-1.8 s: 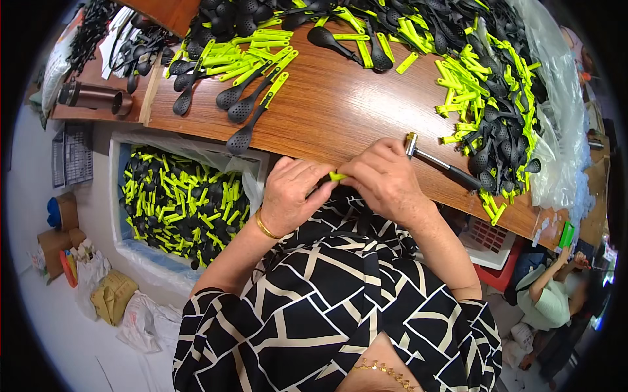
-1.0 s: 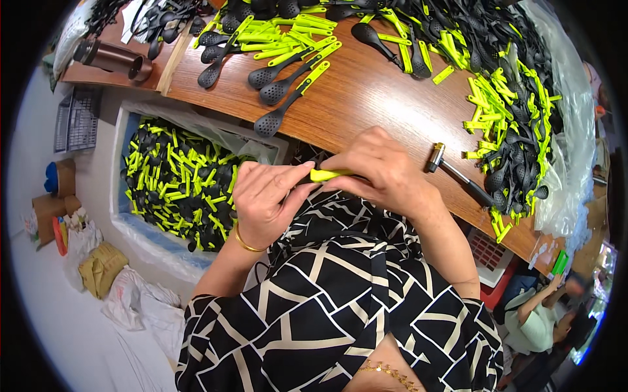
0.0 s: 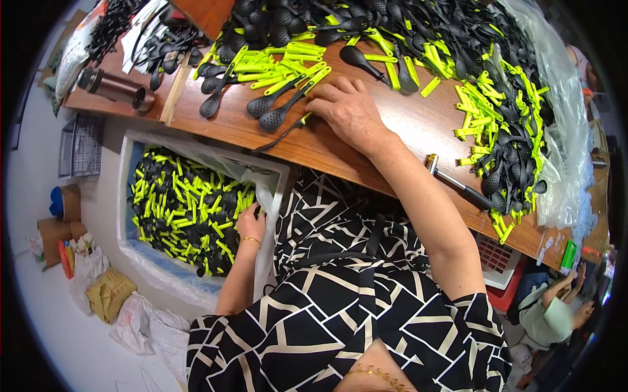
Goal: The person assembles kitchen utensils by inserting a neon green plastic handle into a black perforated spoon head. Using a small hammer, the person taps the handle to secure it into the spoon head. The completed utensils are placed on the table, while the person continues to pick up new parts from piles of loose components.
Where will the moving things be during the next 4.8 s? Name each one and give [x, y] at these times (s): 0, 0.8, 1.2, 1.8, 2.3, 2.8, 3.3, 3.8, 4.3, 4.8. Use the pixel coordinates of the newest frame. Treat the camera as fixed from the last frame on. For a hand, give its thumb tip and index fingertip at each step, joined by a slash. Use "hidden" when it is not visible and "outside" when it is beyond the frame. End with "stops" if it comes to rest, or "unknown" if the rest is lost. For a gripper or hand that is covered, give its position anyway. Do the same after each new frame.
black spoon with green handle: [289, 130] [363, 133] [369, 143] [362, 160] [342, 163] [294, 190] [251, 199] hidden hidden hidden
green handle piece: [430, 87] [424, 98] [385, 130] [374, 152] [355, 159] [309, 182] hidden hidden hidden hidden
black perforated spoon head: [361, 62] [361, 62] [361, 62] [361, 62] [361, 62] [361, 62] [361, 62] [377, 74] [395, 118] [390, 141]
green handle piece: [392, 75] [392, 75] [392, 75] [392, 75] [392, 75] [392, 75] [392, 96] [399, 121] [417, 125] [399, 140]
black perforated spoon head: [406, 77] [406, 77] [406, 77] [406, 77] [406, 77] [406, 77] [402, 67] [423, 92] stops
left hand: [260, 211]/[256, 203] [366, 140]/[366, 128] [366, 152]/[368, 138] [360, 165]/[359, 159] [342, 169]/[341, 159] [295, 196]/[292, 187] [257, 205]/[254, 203] [371, 77]/[375, 69] [392, 122]/[398, 116] [390, 142]/[394, 132]
right hand: [324, 113]/[312, 107] [433, 101]/[427, 93] [397, 139]/[391, 128] [379, 154]/[378, 142] [358, 167]/[360, 156] [344, 159]/[347, 150] [402, 99]/[401, 94] [405, 127]/[407, 119] [421, 132]/[423, 122] [410, 145]/[405, 133]

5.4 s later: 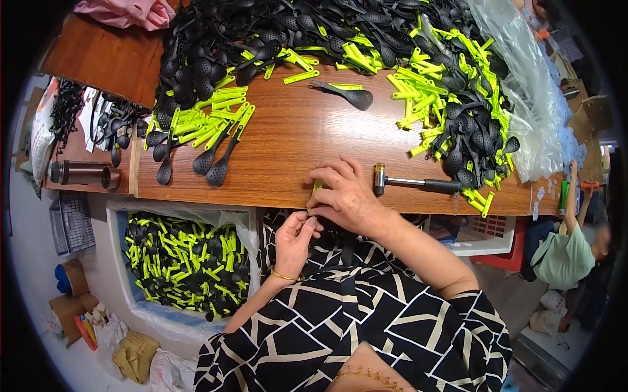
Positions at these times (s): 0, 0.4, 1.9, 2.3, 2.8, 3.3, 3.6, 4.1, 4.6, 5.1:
black perforated spoon head: [310, 216] [306, 214] [298, 230] [265, 239] hidden hidden hidden hidden hidden hidden
green handle piece: [316, 190] [314, 199] [308, 217] [274, 225] hidden hidden hidden hidden hidden hidden
green handle piece: [301, 76] [301, 76] [313, 211] [276, 222] hidden hidden hidden hidden hidden hidden
black perforated spoon head: [351, 96] [351, 96] [351, 96] [351, 96] [340, 93] [307, 175] [295, 180] [310, 175] [314, 168] [317, 184]
green handle piece: hidden hidden hidden hidden hidden hidden hidden hidden [402, 126] [339, 172]
left hand: [314, 219]/[318, 216] [309, 218]/[312, 212] [310, 228]/[306, 221] [268, 240]/[267, 233] [247, 253]/[240, 248] [295, 190]/[295, 172] [294, 161]/[305, 157] [307, 164]/[323, 161] [315, 169]/[325, 162] [329, 181]/[329, 169]
right hand: [318, 216]/[315, 204] [310, 205]/[295, 176] [315, 219]/[311, 205] [290, 226]/[287, 204] [351, 100]/[349, 86] [318, 182]/[311, 170] [361, 127]/[356, 117] [402, 108]/[400, 102] [406, 133]/[402, 122] [350, 173]/[347, 166]

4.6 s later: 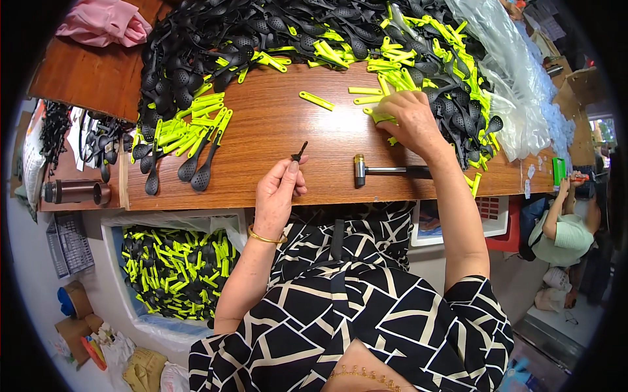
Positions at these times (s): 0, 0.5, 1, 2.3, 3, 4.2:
black perforated spoon head: [294, 165] [298, 179] [297, 186] [297, 214] [293, 227] [292, 232]
green handle piece: [317, 100] [317, 100] [317, 100] [311, 97] [281, 194] [282, 198]
green handle piece: [381, 116] [319, 166] [314, 174] [299, 189] [287, 190] [292, 197]
left hand: [296, 165]/[306, 158] [311, 176]/[310, 164] [307, 182]/[306, 171] [299, 215]/[301, 209] [296, 211]/[295, 198] [297, 210]/[303, 203]
right hand: [385, 123]/[380, 112] [330, 166]/[326, 159] [326, 174]/[322, 166] [306, 126]/[305, 104] [292, 189]/[280, 169] [294, 195]/[277, 176]

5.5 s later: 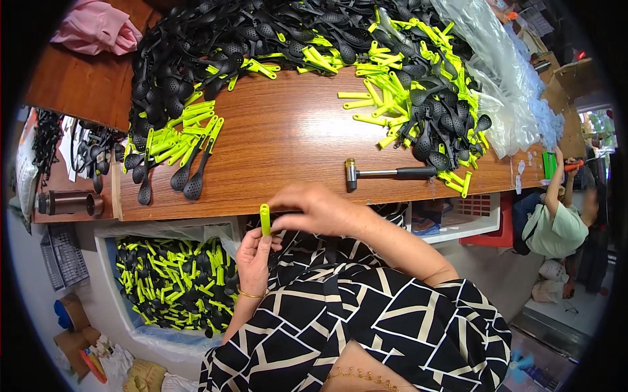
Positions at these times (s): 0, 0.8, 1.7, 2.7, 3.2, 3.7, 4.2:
black perforated spoon head: hidden hidden hidden hidden hidden [307, 77] [291, 149]
green handle piece: hidden hidden [381, 113] [353, 150] [351, 149] [353, 147] [322, 137]
left hand: [267, 235]/[270, 230] [196, 186]/[190, 179] [292, 69]/[293, 62] [309, 110]/[318, 93] [295, 71]/[303, 61] [314, 80]/[307, 73] [300, 156]/[301, 143]
right hand: [277, 227]/[272, 210] [383, 110]/[381, 102] [383, 117]/[382, 104] [359, 154]/[360, 147] [359, 152]/[361, 146] [360, 149]/[362, 144] [332, 141]/[326, 132]

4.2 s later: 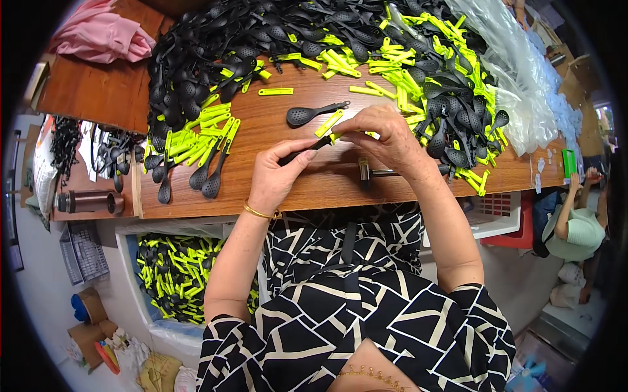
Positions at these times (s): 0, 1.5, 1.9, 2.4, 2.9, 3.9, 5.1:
small hammer: [389, 173] [389, 173] [389, 173] [389, 173] [386, 170] [376, 182] [387, 180]
black perforated spoon head: [306, 149] [315, 220] [312, 225] [314, 227] [317, 229] [317, 234] hidden
green handle piece: [336, 136] [319, 206] [318, 207] [319, 209] [322, 192] [322, 194] hidden
green handle piece: [329, 123] [316, 204] [317, 205] [319, 207] [321, 191] [321, 194] hidden
left hand: [315, 155]/[316, 142] [320, 218]/[326, 216] [321, 215]/[327, 217] [320, 214]/[326, 218] [321, 213]/[329, 215] [319, 218]/[321, 210] [319, 115]/[316, 103]
right hand: [346, 140]/[340, 132] [327, 197]/[319, 195] [322, 200]/[320, 194] [326, 205]/[322, 197] [397, 173]/[393, 162] [384, 187]/[377, 174] [385, 125]/[386, 119]

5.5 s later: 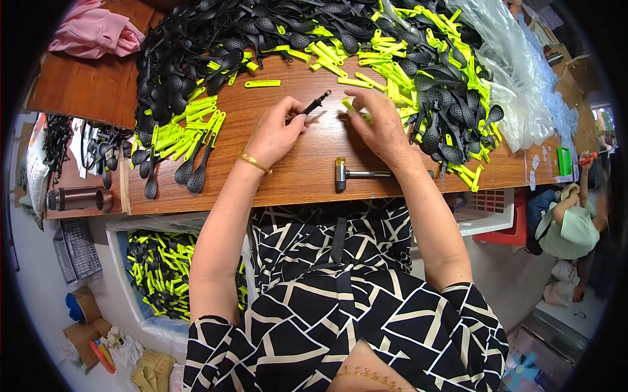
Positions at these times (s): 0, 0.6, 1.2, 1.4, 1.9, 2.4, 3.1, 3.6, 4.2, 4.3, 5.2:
small hammer: [377, 174] [377, 174] [377, 174] [377, 174] [377, 174] [377, 174] [377, 174] [377, 174] [334, 187] [338, 183] [339, 190]
black perforated spoon head: [306, 110] [299, 151] [299, 161] [302, 190] [303, 225] [304, 224] [298, 225] stops
green handle piece: [353, 108] [324, 141] [324, 143] [307, 181] [298, 187] [300, 188] [292, 191] stops
green handle piece: [262, 83] [262, 83] [262, 83] [262, 83] [262, 83] [289, 149] [297, 187] stops
left hand: [305, 116]/[304, 114] [310, 150]/[316, 140] [306, 160]/[310, 147] [298, 198]/[302, 185] [305, 213]/[307, 212] [307, 212]/[316, 210] [303, 209]/[312, 209] [298, 204]/[310, 209] [300, 208]/[309, 208] [302, 208]/[309, 207] [302, 213]/[305, 207]
right hand: [350, 112]/[348, 99] [339, 141]/[329, 129] [333, 147]/[325, 136] [325, 173]/[310, 167] [271, 118]/[269, 111] [286, 146]/[280, 130] [295, 188]/[293, 174] [326, 169]/[325, 145] [334, 195]/[313, 186] [336, 192]/[313, 183] [338, 196]/[312, 190]

